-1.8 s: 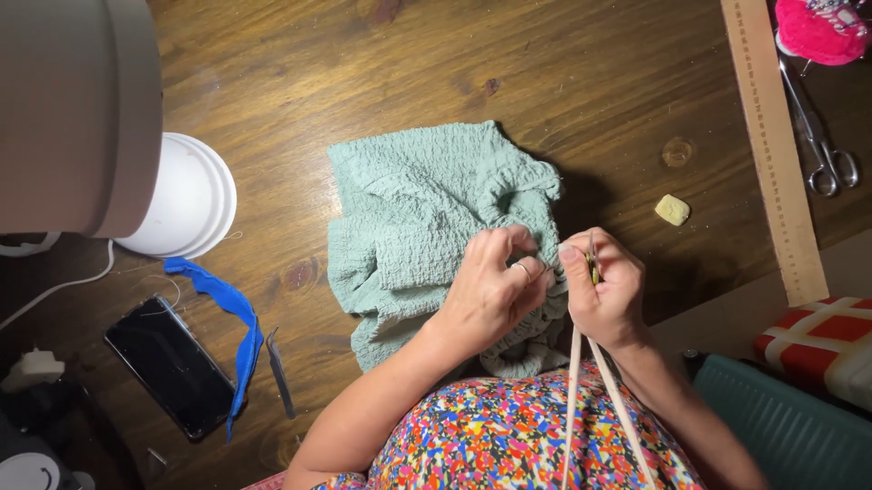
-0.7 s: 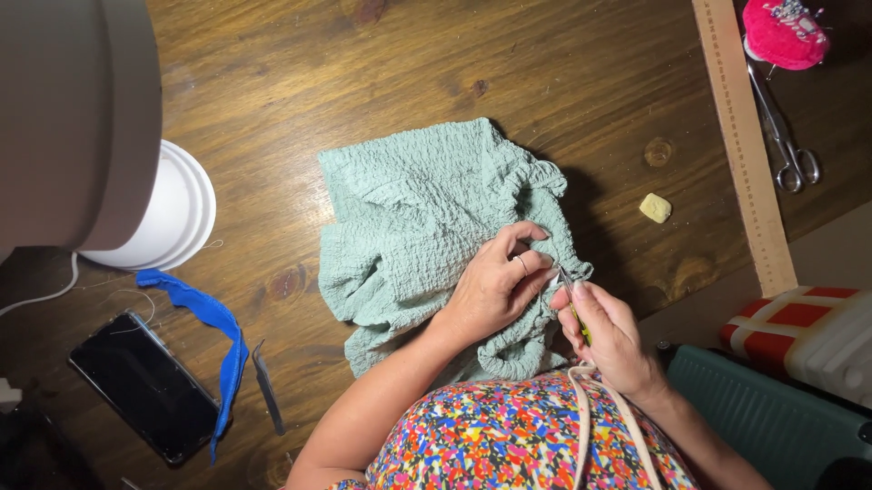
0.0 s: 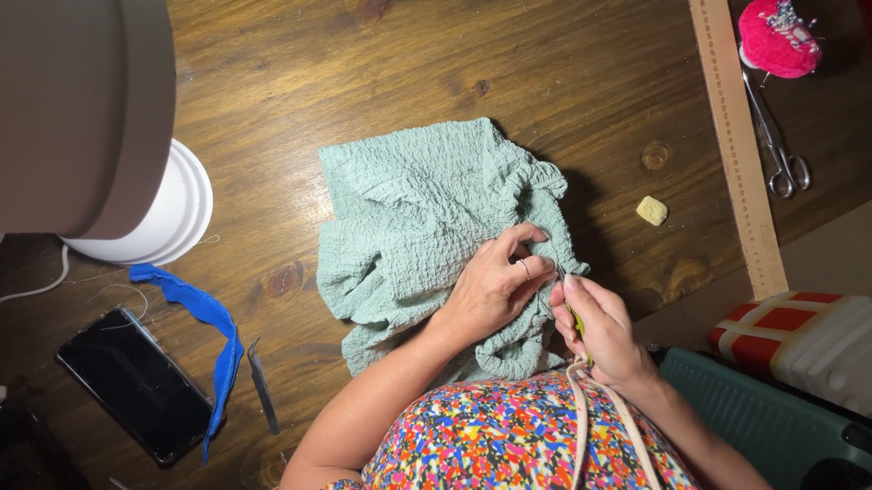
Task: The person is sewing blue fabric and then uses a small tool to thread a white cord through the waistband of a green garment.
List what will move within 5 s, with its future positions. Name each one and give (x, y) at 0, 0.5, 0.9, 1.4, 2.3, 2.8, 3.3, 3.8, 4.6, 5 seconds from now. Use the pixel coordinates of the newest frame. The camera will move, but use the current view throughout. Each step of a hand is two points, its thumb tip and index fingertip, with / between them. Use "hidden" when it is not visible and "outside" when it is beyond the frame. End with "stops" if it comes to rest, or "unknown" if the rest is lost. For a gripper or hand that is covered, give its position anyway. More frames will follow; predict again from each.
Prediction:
mint green crinkled garment: (439, 238) (439, 239) (444, 242) (445, 243) (446, 240) (443, 240) (445, 237) (450, 242) (457, 251) (459, 248)
yellow thread snips: (575, 314) (582, 324) (579, 258) (565, 284) (568, 313) (563, 306) (572, 312) (577, 269) (595, 277) (611, 331)
left hand: (549, 272)/(550, 267) (547, 272)/(547, 268) (532, 279)/(532, 279) (535, 292)/(509, 285) (543, 277)/(544, 276) (545, 275)/(547, 271) (547, 276)/(549, 271) (539, 276)/(542, 275) (554, 293)/(542, 298) (568, 280)/(559, 283)
right hand: (571, 277)/(549, 299) (572, 283)/(560, 311) (560, 246)/(562, 264) (542, 266)/(541, 282) (575, 286)/(547, 310) (568, 276)/(545, 308) (558, 271)/(547, 301) (560, 254)/(563, 271) (574, 259)/(570, 272) (615, 314)/(582, 303)

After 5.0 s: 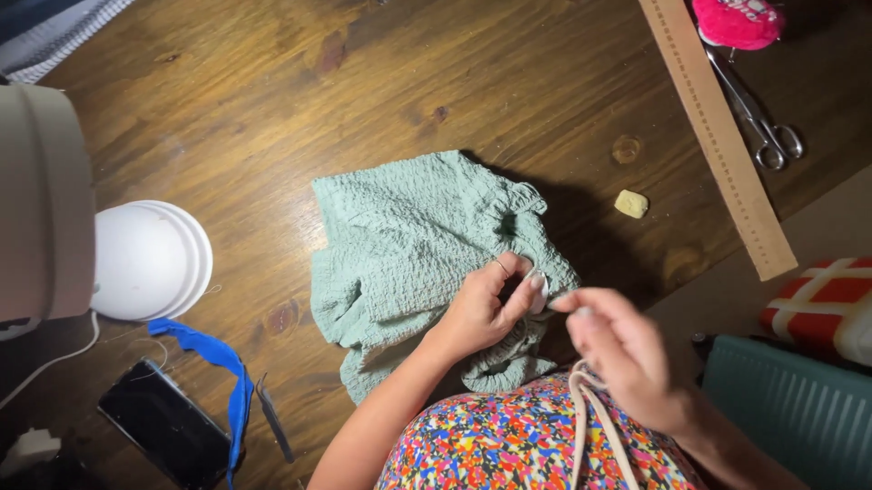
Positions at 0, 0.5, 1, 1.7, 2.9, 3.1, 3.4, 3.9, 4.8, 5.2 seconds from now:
yellow thread snips: (586, 327) (570, 317) (578, 317) (581, 322) (599, 282) (564, 277) (552, 287) (550, 288) (580, 317) (568, 314)
left hand: (535, 282)/(530, 285) (544, 283)/(540, 278) (549, 285)/(548, 277) (551, 291)/(550, 283) (541, 284)/(538, 281) (519, 282)/(521, 285) (518, 303)/(492, 285) (510, 297)/(503, 292) (523, 272)/(512, 282) (522, 267)/(524, 278)
right hand: (585, 309)/(556, 302) (572, 286)/(553, 307) (572, 283)/(562, 299) (569, 285)/(561, 301) (561, 283)/(570, 273) (546, 254)/(549, 268) (523, 272)/(529, 279) (523, 288)/(538, 290) (580, 302)/(546, 296) (573, 284)/(542, 318)

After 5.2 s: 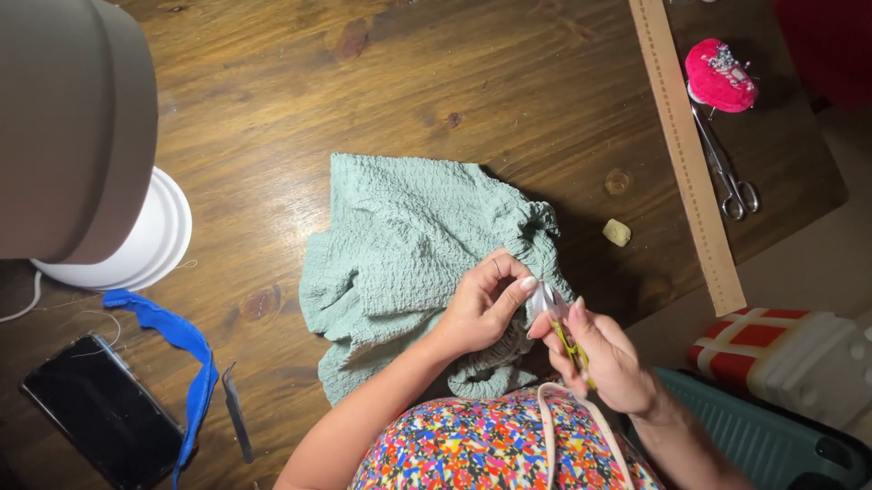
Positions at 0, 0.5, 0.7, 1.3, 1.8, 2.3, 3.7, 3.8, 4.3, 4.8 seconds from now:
mint green crinkled garment: (421, 267) (423, 266) (424, 267) (426, 267) (428, 266) (429, 267) (446, 271) stops
yellow thread snips: (563, 331) (560, 330) (559, 330) (555, 341) (555, 341) (554, 340) (594, 297) (586, 294) (576, 293) (552, 350)
left hand: (531, 280)/(529, 291) (530, 278)/(528, 289) (534, 279)/(532, 290) (537, 284)/(535, 294) (537, 283)/(535, 294) (538, 282)/(537, 294) (531, 292)/(530, 305) (538, 292)/(535, 299) (540, 301)/(534, 296) (550, 292)/(540, 300)
right hand: (572, 302)/(535, 333) (565, 296)/(537, 328) (564, 294)/(533, 323) (559, 293)/(536, 326) (557, 296)/(548, 332) (556, 295)/(545, 333) (582, 275)/(580, 296) (582, 273)/(581, 293) (577, 269)/(573, 284) (585, 324)/(548, 346)

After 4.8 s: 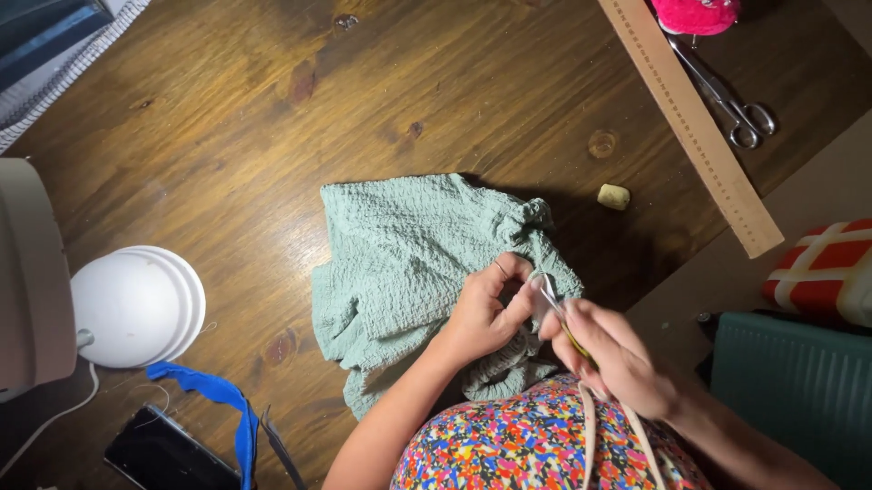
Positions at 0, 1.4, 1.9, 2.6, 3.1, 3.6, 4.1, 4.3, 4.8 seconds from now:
mint green crinkled garment: (429, 279) (429, 280) (430, 281) (421, 273) (391, 292) (441, 303) (362, 194) (372, 189) (386, 200)
yellow thread snips: (571, 331) (582, 328) (581, 329) (548, 283) (536, 350) stops
left hand: (535, 281)/(529, 290) (548, 290)/(543, 288) (547, 291)/(543, 292) (519, 254)/(517, 261) (437, 229)/(429, 240) (345, 337)/(316, 340) (407, 319)/(377, 290) (408, 328)/(367, 312) (412, 330)/(393, 314)
right hand: (578, 305)/(549, 334) (569, 287)/(556, 321) (569, 289)/(557, 321) (535, 248)/(529, 275) (497, 212)/(505, 187) (499, 42)/(465, 33) (347, 167)/(272, 105) (359, 272)/(349, 257) (450, 348)/(460, 322)

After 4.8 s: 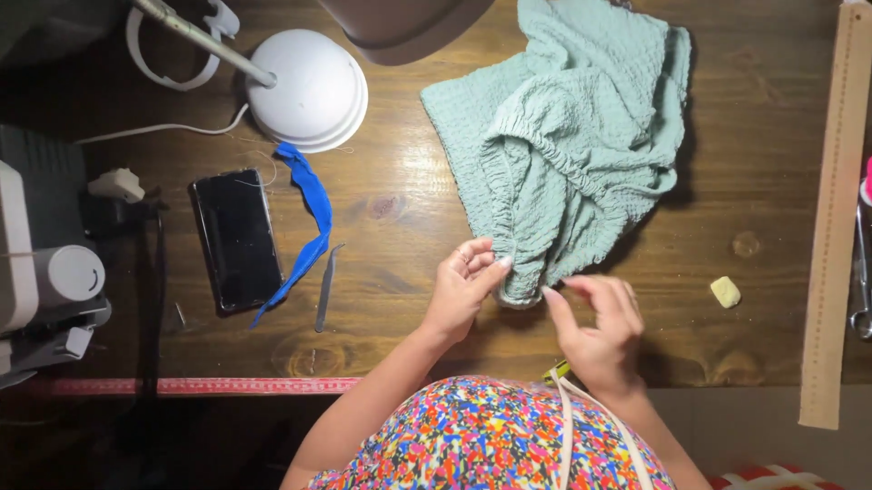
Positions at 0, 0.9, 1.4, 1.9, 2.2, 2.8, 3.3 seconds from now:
yellow thread snips: (559, 372) (556, 282) (567, 288) (556, 328) (552, 323) stops
left hand: (503, 265)/(491, 244) (514, 275)/(509, 275) (522, 274)/(521, 282) (528, 278)/(531, 282) (529, 274)/(532, 280) (538, 278)/(539, 286) (541, 279)/(537, 286)
right hand: (541, 296)/(568, 280) (527, 278)/(533, 261) (553, 266)/(552, 259) (563, 290)/(527, 314) (559, 285)/(527, 315) (555, 285)/(537, 322) (558, 284)/(545, 318)

